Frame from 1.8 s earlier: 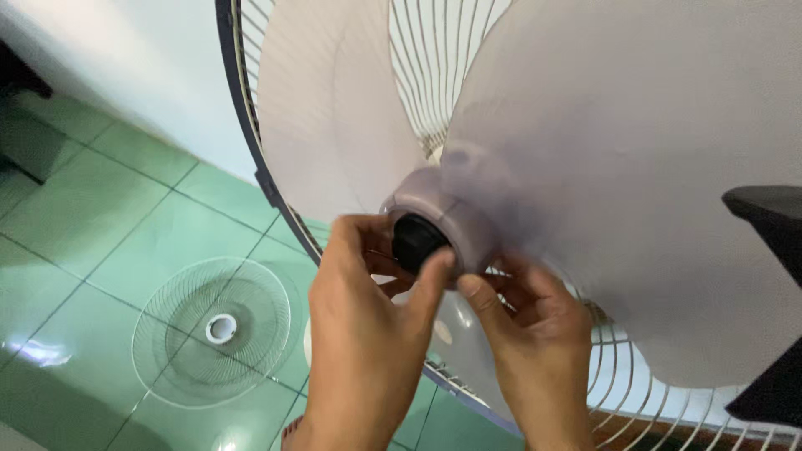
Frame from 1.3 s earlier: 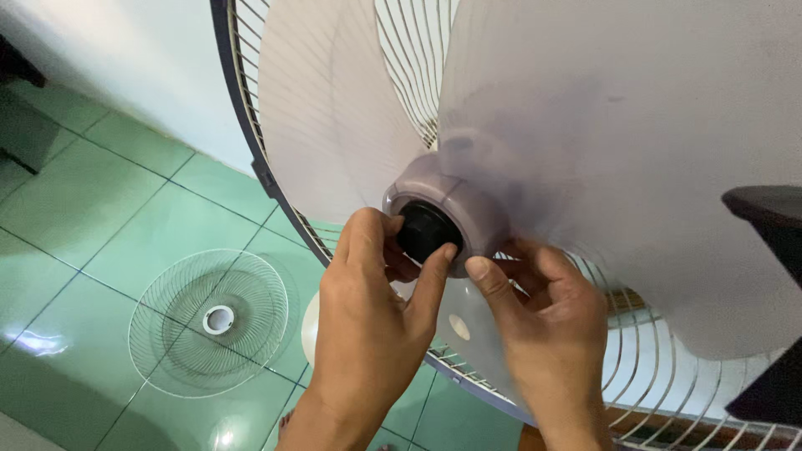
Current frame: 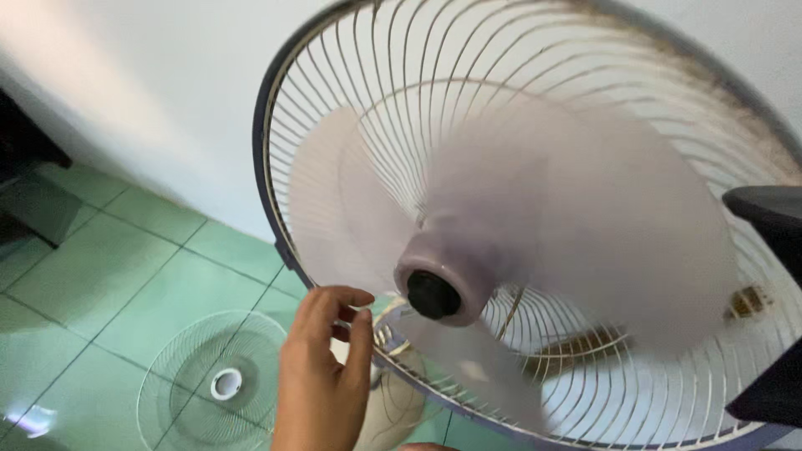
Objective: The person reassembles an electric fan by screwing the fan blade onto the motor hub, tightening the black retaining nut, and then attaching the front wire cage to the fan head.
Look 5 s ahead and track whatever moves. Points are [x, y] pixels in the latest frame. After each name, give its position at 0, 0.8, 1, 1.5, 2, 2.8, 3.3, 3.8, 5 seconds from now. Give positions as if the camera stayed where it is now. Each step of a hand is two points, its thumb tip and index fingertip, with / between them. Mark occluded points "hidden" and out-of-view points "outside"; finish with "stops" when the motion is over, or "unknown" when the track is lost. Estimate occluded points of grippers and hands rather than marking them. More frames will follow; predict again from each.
black retaining nut: [432, 294] [430, 306] [426, 303] [412, 298] [400, 292] hidden hidden hidden hidden
translucent plastic fan blade: [470, 248] [470, 248] [470, 248] [446, 244] [439, 230] [554, 304] stops
white front wire cage with blue cap: [223, 385] [223, 385] [223, 385] [223, 385] [223, 385] [223, 385] [223, 385] [246, 357] [103, 371]
left hand: [367, 315]/[366, 300] [446, 342]/[404, 291] [440, 332]/[403, 306] [430, 316]/[389, 309] [417, 311]/[381, 306] outside [112, 412]/[108, 418] [190, 426]/[191, 433] [155, 379]/[126, 338]
right hand: outside/[396, 421] [484, 395]/[482, 356] [525, 400]/[541, 350] [472, 336]/[473, 315] [477, 324]/[488, 318] outside [258, 355]/[280, 343] [294, 369]/[303, 366] [213, 441]/[231, 417]

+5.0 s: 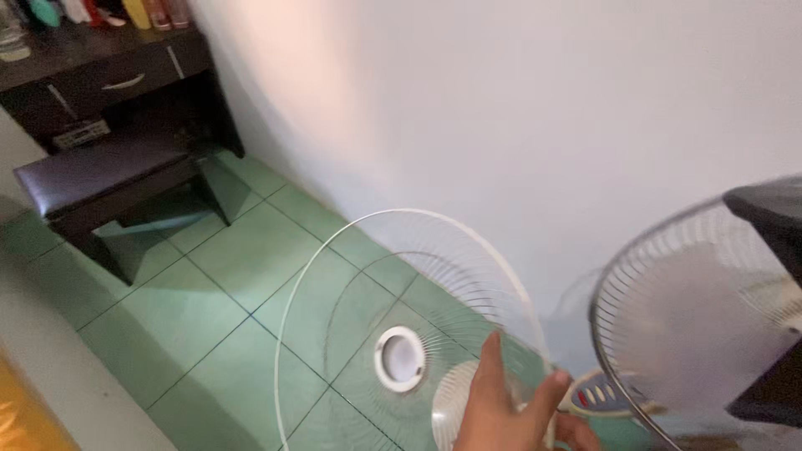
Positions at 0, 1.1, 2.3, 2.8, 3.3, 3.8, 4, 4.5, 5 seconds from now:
white front wire cage with blue cap: [403, 355] [516, 334] [604, 338] [787, 413] outside outside outside outside outside
left hand: [540, 381]/[482, 335] [371, 422]/[425, 382] [381, 347]/[406, 365] outside outside outside outside outside outside
right hand: [515, 442]/[516, 422] [788, 437]/[727, 418] outside outside outside outside outside outside unknown

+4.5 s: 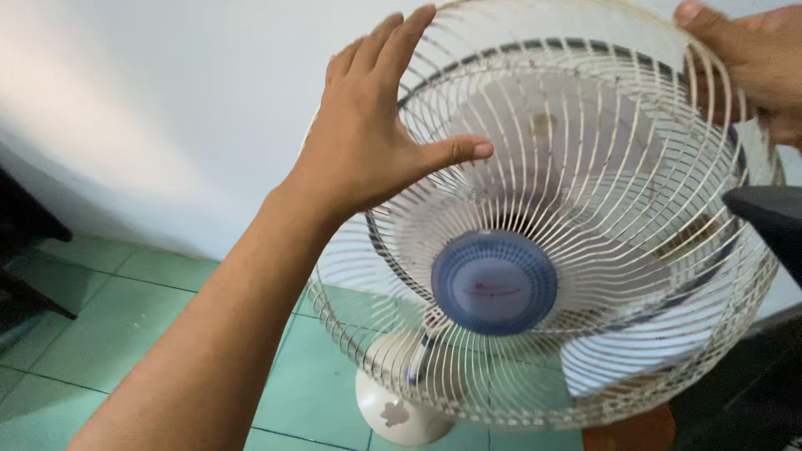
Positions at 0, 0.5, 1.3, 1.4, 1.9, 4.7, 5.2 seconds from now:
white front wire cage with blue cap: [520, 232] [566, 242] [558, 243] [558, 247] [554, 243] [514, 247] [518, 249]
left hand: [482, 162]/[423, 9] [465, 188]/[420, 52] [466, 216]/[449, 70] [468, 219]/[455, 73] [468, 222]/[463, 80] [413, 294]/[444, 283] [383, 291]/[393, 279]
right hand: [676, 18]/[669, 74] outside outside/[782, 182] outside/[779, 185] outside/[783, 209] unknown

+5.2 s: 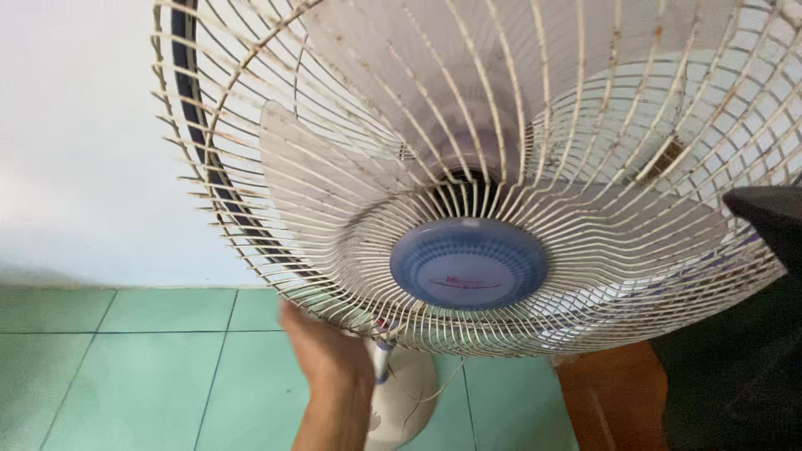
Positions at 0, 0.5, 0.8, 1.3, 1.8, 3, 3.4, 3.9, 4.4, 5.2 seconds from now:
white front wire cage with blue cap: [474, 188] [577, 144] [565, 117] [647, 114] [659, 143] [688, 170] [701, 164] [703, 164] [674, 175] [682, 181]
left hand: [288, 294]/[308, 272] [554, 185]/outside [614, 38]/outside [582, 215]/outside [538, 243]/outside [573, 210]/[787, 70] [576, 200]/[801, 55] [541, 173]/[736, 51] [521, 182]/[719, 42] [508, 178]/[708, 32]

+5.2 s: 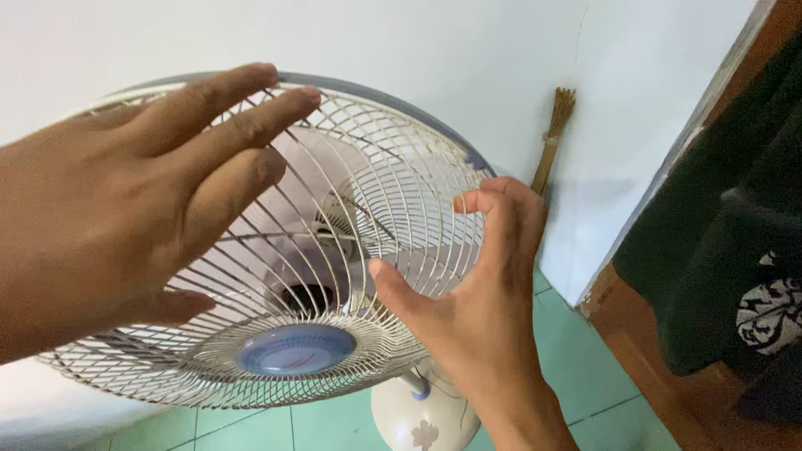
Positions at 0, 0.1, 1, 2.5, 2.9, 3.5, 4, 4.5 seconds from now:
white front wire cage with blue cap: [288, 269] [288, 270] [283, 266] [269, 257] [282, 259] [283, 252] [231, 271] [174, 298]
right hand: [378, 270]/[458, 207] [378, 270]/[459, 208] [465, 163]/[479, 152] [440, 144]/[445, 151] [471, 137]/[471, 143] [476, 149]/[471, 121] [237, 326]/[359, 182] [198, 302]/[297, 131]

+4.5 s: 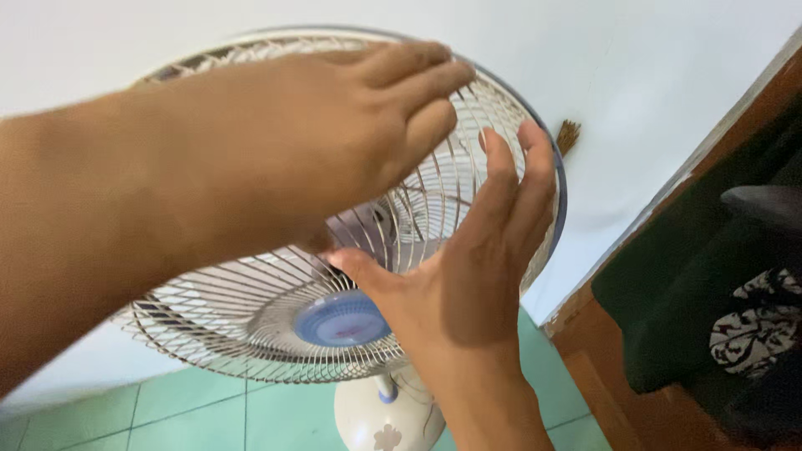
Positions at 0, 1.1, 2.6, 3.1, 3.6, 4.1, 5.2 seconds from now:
white front wire cage with blue cap: [338, 244] [285, 235] [298, 233] [300, 234] [299, 236] [307, 233] [352, 216]
left hand: [312, 215]/[410, 110] [64, 102]/[93, 59] [95, 170]/[117, 176] [119, 167]/[131, 181] [110, 209]/[108, 178] [129, 256]/[112, 222] [233, 353]/[211, 317]
right hand: [336, 253]/[489, 135] [349, 238]/[461, 142] [367, 239]/[438, 151] [370, 238]/[437, 153] [367, 234]/[435, 152] [364, 237]/[434, 150] [373, 305]/[468, 243]

